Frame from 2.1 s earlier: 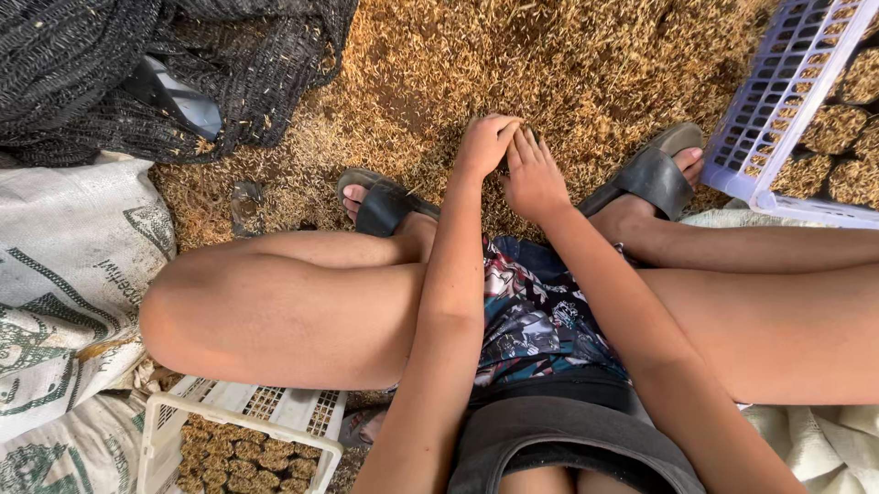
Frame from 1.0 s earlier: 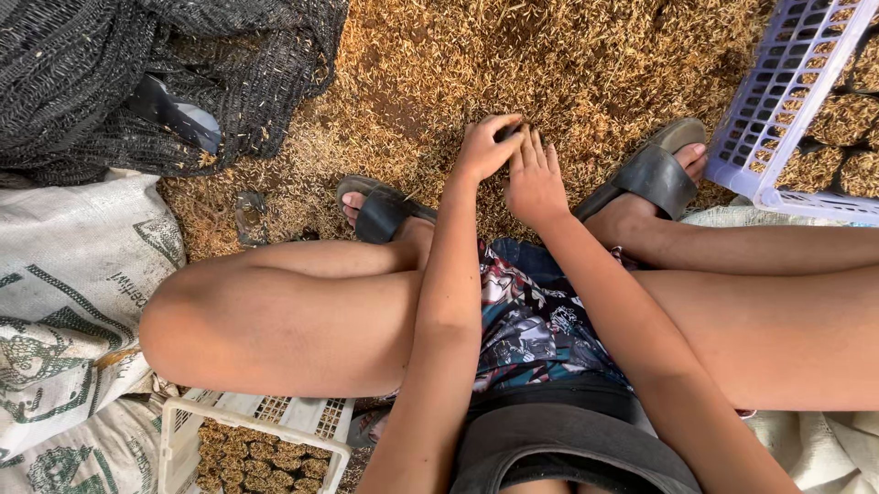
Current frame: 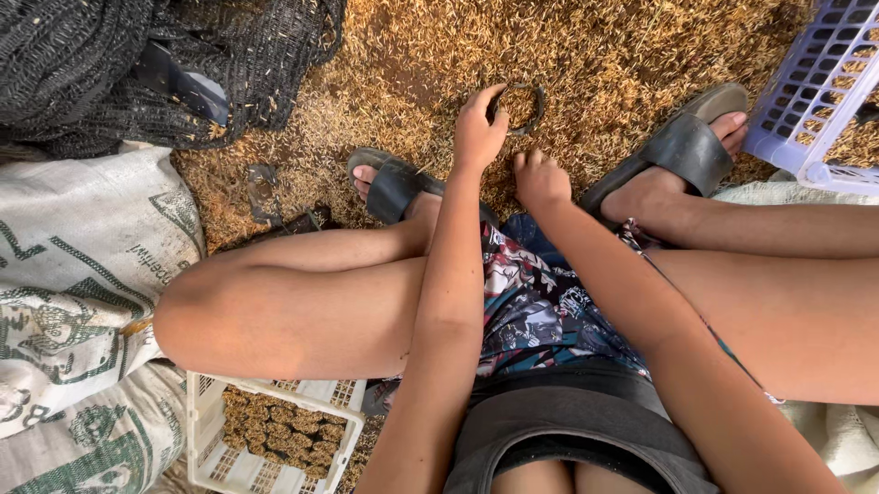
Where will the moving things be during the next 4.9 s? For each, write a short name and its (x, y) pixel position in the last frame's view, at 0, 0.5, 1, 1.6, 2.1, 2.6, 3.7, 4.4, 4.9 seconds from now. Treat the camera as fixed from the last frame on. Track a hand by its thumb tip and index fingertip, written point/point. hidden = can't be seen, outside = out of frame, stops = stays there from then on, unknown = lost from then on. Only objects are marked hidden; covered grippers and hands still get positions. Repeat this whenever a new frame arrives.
left hand: (501, 110)/(502, 87) (473, 103)/(452, 90) (482, 167)/(466, 149) (501, 135)/(495, 110) (488, 101)/(491, 86) (496, 102)/(489, 110) (491, 108)/(492, 118) (514, 96)/(504, 106) (513, 90)/(517, 84)
right hand: (522, 188)/(527, 152) (521, 114)/(520, 91) (549, 182)/(563, 168) (525, 116)/(520, 115) (548, 119)/(543, 97) (521, 147)/(507, 107) (526, 129)/(527, 126) (504, 158)/(507, 116) (527, 146)/(549, 120)

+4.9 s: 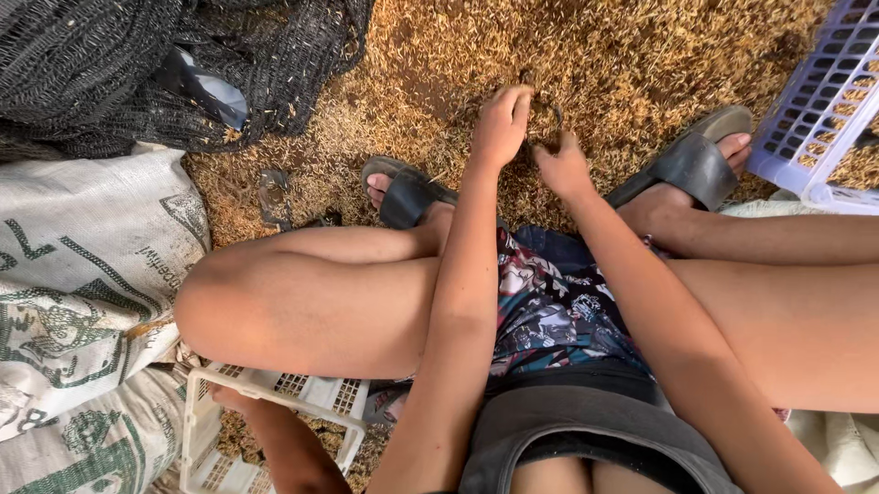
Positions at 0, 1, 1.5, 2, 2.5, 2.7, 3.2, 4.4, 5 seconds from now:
left hand: (527, 95)/(531, 90) (536, 101)/(539, 93) (517, 129)/(501, 136) (526, 139)/(518, 162) (453, 145)/(421, 130) (465, 150)/(441, 144) (525, 124)/(518, 111) (494, 83)/(485, 75) (491, 97)/(490, 91)
right hand: (539, 149)/(561, 125) (530, 171)/(536, 113) (546, 169)/(562, 153) (517, 203)/(503, 193) (549, 128)/(546, 107) (550, 124)/(544, 97) (538, 139)/(543, 124) (628, 105)/(633, 96) (550, 166)/(555, 135)

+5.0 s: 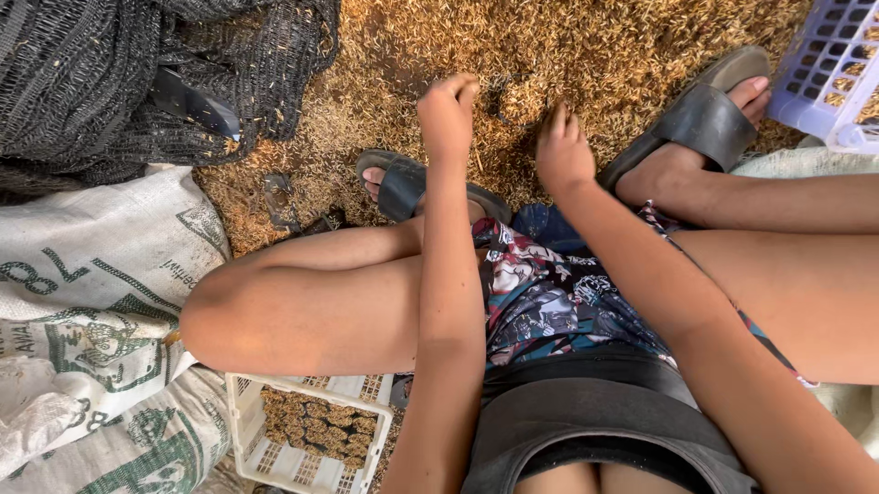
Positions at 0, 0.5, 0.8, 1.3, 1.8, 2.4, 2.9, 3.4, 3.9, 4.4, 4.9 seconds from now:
black planting bag filled with rice husk mix: (516, 100) (516, 100) (516, 100) (516, 100) (507, 104) (501, 114) (512, 119) (510, 123) (512, 96) (559, 53) outside
left hand: (476, 86)/(475, 80) (530, 162)/(526, 157) (532, 152)/(530, 141) (493, 136)/(477, 124) (493, 117)/(489, 131) (490, 115)/(489, 124) (495, 106)/(492, 124) (499, 107)/(497, 120) (506, 84)/(504, 71) (536, 33)/(536, 16) (506, 73)/(512, 74)
right hand: (551, 149)/(553, 116) (543, 179)/(546, 176) (537, 146)/(528, 144) (527, 131)/(523, 127) (536, 103)/(529, 87) (519, 156)/(496, 121) (548, 115)/(549, 103) (524, 136)/(521, 120) (517, 117)/(502, 93) (541, 63)/(550, 21) outside

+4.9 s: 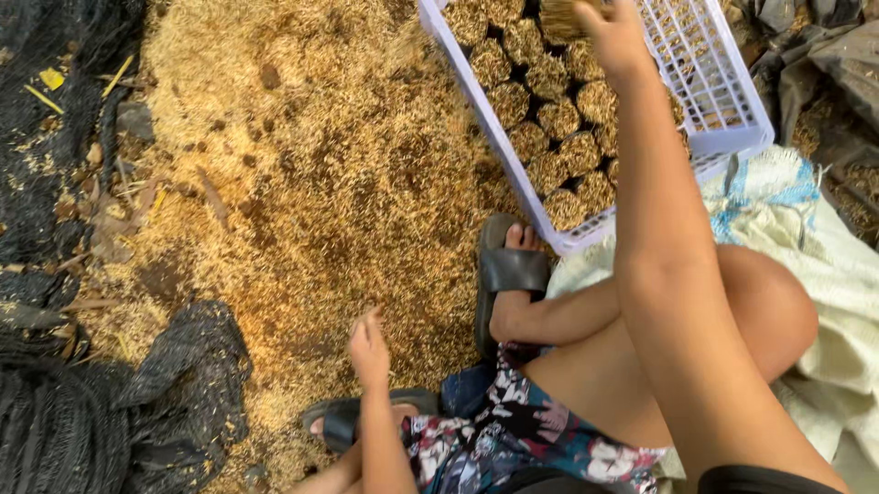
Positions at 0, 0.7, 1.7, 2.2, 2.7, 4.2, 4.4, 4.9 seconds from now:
black planting bag filled with rice husk mix: (566, 16) (614, 29) hidden hidden hidden hidden hidden hidden
empty dusty black planting bag: hidden hidden hidden hidden (400, 212) (354, 310) (331, 315) (355, 312)
left hand: (369, 320)/(376, 312) (358, 325)/(366, 323) (387, 297)/(347, 296) (378, 299)/(343, 298) (365, 300)/(349, 276) (329, 315)/(332, 305) (311, 317)/(314, 307) (329, 303)/(333, 293)
right hand: (576, 11)/outside (618, 21)/(645, 23) (717, 335)/(732, 316) (755, 337)/(759, 319) (392, 226)/(386, 228) (373, 328)/(374, 327) (368, 332)/(363, 333) (374, 349)/(368, 351)

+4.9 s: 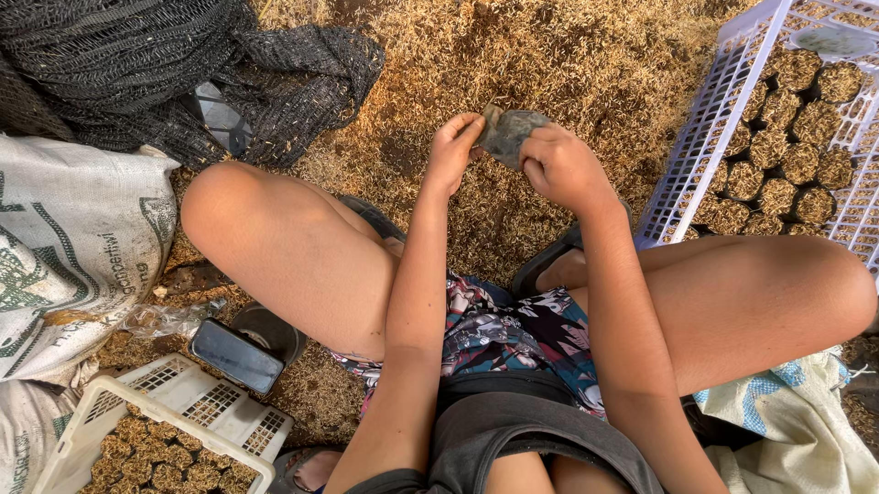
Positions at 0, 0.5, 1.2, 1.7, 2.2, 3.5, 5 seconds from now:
empty dusty black planting bag: (511, 136) (499, 133) (508, 136) (507, 143) (514, 154) (431, 134) (423, 141)
left hand: (478, 121)/(485, 119) (476, 118)/(483, 116) (483, 125)/(491, 123) (479, 130)/(488, 129) (515, 154)/(506, 127) (415, 138)/(415, 125) (411, 144)/(409, 135)
right hand: (526, 158)/(522, 155) (520, 159)/(519, 157) (519, 164)/(520, 148) (536, 147)/(548, 106) (534, 152)/(535, 140) (553, 124)/(549, 123) (438, 233)/(433, 200)

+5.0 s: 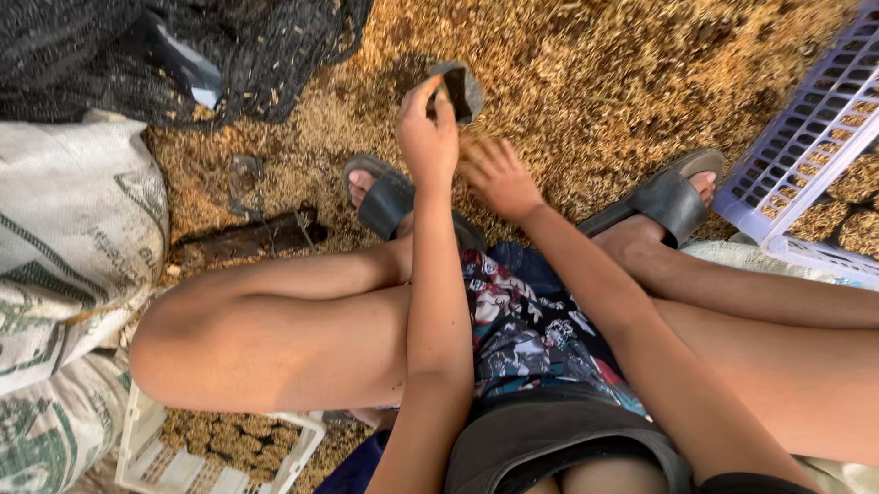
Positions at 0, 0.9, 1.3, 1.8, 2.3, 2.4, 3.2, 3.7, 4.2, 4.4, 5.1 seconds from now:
empty dusty black planting bag: (455, 91) (451, 58) (425, 51) (421, 82) (427, 94) (440, 78) (451, 86) (436, 75) (467, 82) (474, 86) (449, 104)
left hand: (439, 97)/(436, 81) (446, 79)/(430, 65) (432, 76)/(393, 63) (425, 108)/(377, 83) (423, 113)/(385, 83) (437, 105)/(401, 71) (449, 103)/(413, 72) (436, 102)/(401, 68) (463, 102)/(430, 63) (469, 105)/(436, 67) (445, 131)/(408, 94)
right hand: (471, 193)/(466, 153) outside outside (489, 133)/(499, 97) (543, 94)/(549, 41) (533, 94)/(549, 34) (532, 149)/(562, 114) (482, 194)/(468, 159) (562, 129)/(586, 115) (541, 146)/(570, 131) (470, 196)/(461, 169)

